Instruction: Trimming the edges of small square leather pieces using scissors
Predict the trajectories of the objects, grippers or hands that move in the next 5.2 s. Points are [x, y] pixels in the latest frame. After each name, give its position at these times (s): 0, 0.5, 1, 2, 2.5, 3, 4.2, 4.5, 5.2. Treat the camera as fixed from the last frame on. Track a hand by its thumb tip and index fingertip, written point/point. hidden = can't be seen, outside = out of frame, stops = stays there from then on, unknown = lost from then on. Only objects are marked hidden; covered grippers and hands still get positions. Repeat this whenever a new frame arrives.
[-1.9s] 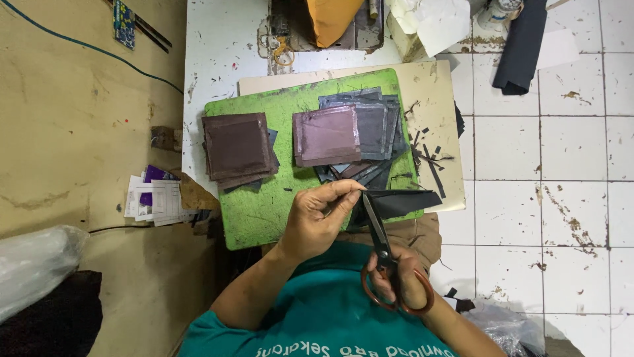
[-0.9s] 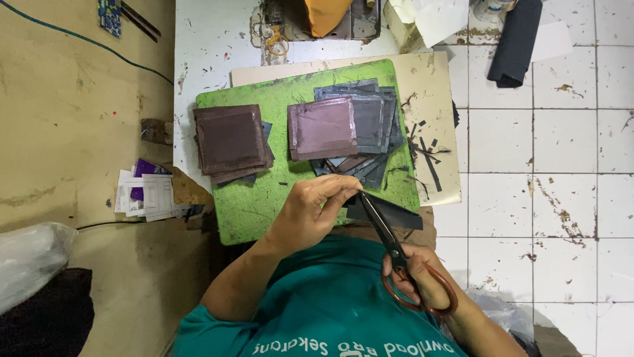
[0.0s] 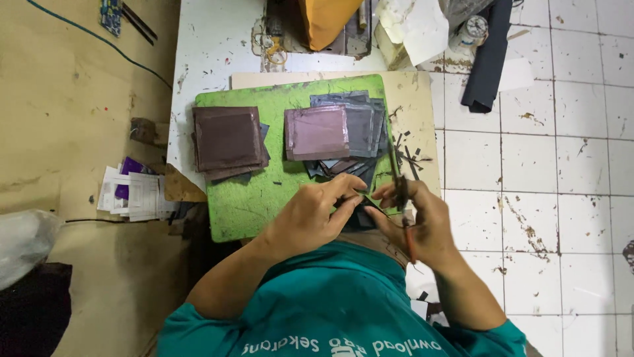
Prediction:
large scissors with red-brown handles: [401, 192] [394, 199] [398, 180] [394, 207] [391, 231] [392, 243] [427, 195] [399, 188] [391, 182]
black leather square: [361, 212] [356, 218] [355, 240] [352, 233] [351, 229] [356, 229] [358, 212] [356, 224] [354, 220]
left hand: [358, 198]/[366, 185] [360, 206]/[364, 189] [357, 207]/[362, 195] [348, 203]/[350, 192] [351, 203]/[351, 194] [354, 204]/[354, 195] [345, 192]/[348, 183] [355, 201]/[357, 193] [352, 200]/[354, 194]
right hand: [368, 207]/[383, 196] [369, 198]/[380, 195] [366, 197]/[379, 183] [365, 207]/[375, 201] [383, 235]/[381, 223] [376, 244]/[370, 237] [378, 206]/[401, 193] [362, 200]/[380, 189] [358, 197]/[372, 183]

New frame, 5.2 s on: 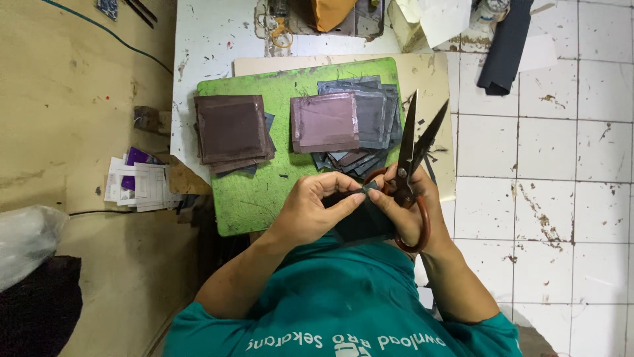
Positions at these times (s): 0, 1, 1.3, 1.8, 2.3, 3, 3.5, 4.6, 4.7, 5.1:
large scissors with red-brown handles: [404, 177] [374, 172] [353, 192] [417, 217] [448, 184] [428, 126] [354, 155] [348, 159] [357, 156] [360, 157]
black leather square: [364, 215] [227, 129] stops
brown leather square: [325, 122] [325, 122] [325, 122] [335, 119] [351, 117] [361, 135] [349, 124] [346, 128] stops
left hand: [362, 198]/[364, 191] [212, 121]/[166, 94] [340, 158]/[334, 145] [342, 138]/[329, 90] [350, 121]/[344, 113] [333, 173]/[328, 146] [337, 168]/[340, 159] [336, 160]/[340, 164] [339, 162]/[343, 166] [335, 160]/[337, 164]
right hand: [368, 192]/[383, 177] [364, 185]/[359, 179] [363, 196]/[342, 208] [431, 219]/[400, 226] [406, 191]/[422, 176] [392, 133]/[411, 123] [334, 161]/[350, 144] [343, 166]/[344, 148] [344, 167]/[350, 146] [340, 156]/[347, 147]

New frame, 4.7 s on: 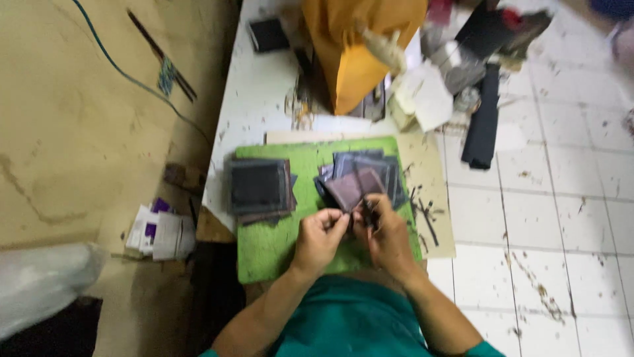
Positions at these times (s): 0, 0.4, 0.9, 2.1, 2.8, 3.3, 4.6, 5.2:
large scissors with red-brown handles: [368, 212] [371, 212] [378, 256] [372, 262] [397, 263] [424, 252] [406, 186] [385, 209]
brown leather square: [354, 189] [354, 189] [357, 192] [361, 196] [362, 194] [371, 197] [374, 217] [364, 214]
left hand: [350, 217]/[353, 222] [348, 216]/[349, 219] [343, 215]/[348, 217] [346, 222]/[350, 229] [346, 215]/[335, 187] [375, 198]/[362, 161] [340, 215]/[341, 210] [341, 217]/[342, 210]
right hand: [356, 221]/[362, 203] [355, 211]/[360, 203] [391, 251]/[364, 268] [380, 260]/[361, 279] [415, 262]/[385, 279] [432, 256]/[405, 261] [385, 208]/[388, 190] [364, 211]/[377, 200]

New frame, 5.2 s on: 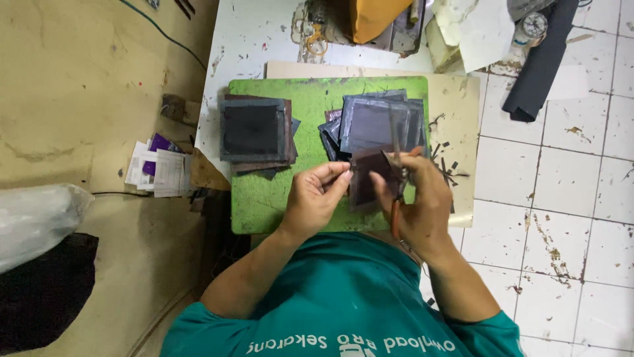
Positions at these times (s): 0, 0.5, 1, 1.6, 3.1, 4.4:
large scissors with red-brown handles: [401, 175] [390, 184] [397, 184] [402, 169] [378, 239] [390, 242]
brown leather square: [374, 177] [382, 161] [382, 160] [378, 171] [378, 156] [385, 149]
left hand: [349, 175]/[351, 166] [362, 181]/[367, 170] [364, 181]/[366, 173] [362, 174]/[369, 177] [350, 181]/[339, 148] [362, 177]/[358, 167]
right hand: [375, 173]/[393, 162] [367, 178]/[376, 174] [376, 177]/[381, 173] [378, 175]/[386, 163] [399, 238]/[362, 255] [414, 246]/[373, 255]

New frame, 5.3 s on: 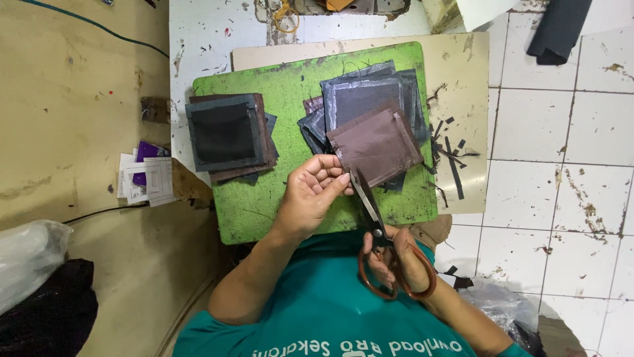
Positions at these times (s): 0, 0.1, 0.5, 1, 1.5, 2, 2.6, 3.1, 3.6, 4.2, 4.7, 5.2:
brown leather square: [375, 145] [376, 145] [378, 148] [376, 148] [377, 150] [376, 151] [380, 157] [380, 155] [379, 156] stops
left hand: [349, 179]/[345, 167] [349, 179]/[345, 168] [348, 176]/[352, 174] [347, 174]/[351, 178] [347, 175]/[351, 181] [348, 176]/[350, 182] [351, 182]/[356, 184] [348, 177]/[350, 183] [349, 178]/[351, 182] [349, 178]/[352, 186] stops
right hand: [401, 232]/[365, 252] [401, 231]/[366, 253] [401, 236]/[368, 254] [405, 237]/[367, 256] [400, 228]/[366, 251] [398, 235]/[366, 251] [404, 228]/[366, 252] [405, 234]/[363, 257] [417, 239]/[372, 254] [406, 232]/[368, 256] [397, 236]/[366, 254] [412, 239]/[372, 261]

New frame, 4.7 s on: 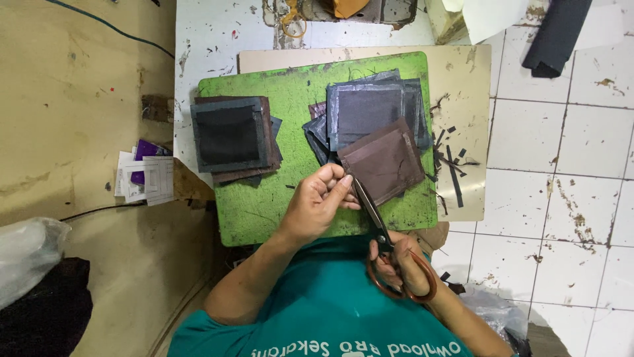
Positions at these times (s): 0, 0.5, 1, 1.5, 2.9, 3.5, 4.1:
right hand: [401, 241]/[368, 258] [416, 244]/[374, 266] [412, 242]/[373, 267] [418, 244]/[375, 261] [407, 247]/[365, 269] [415, 241]/[371, 254] [407, 248]/[364, 262]

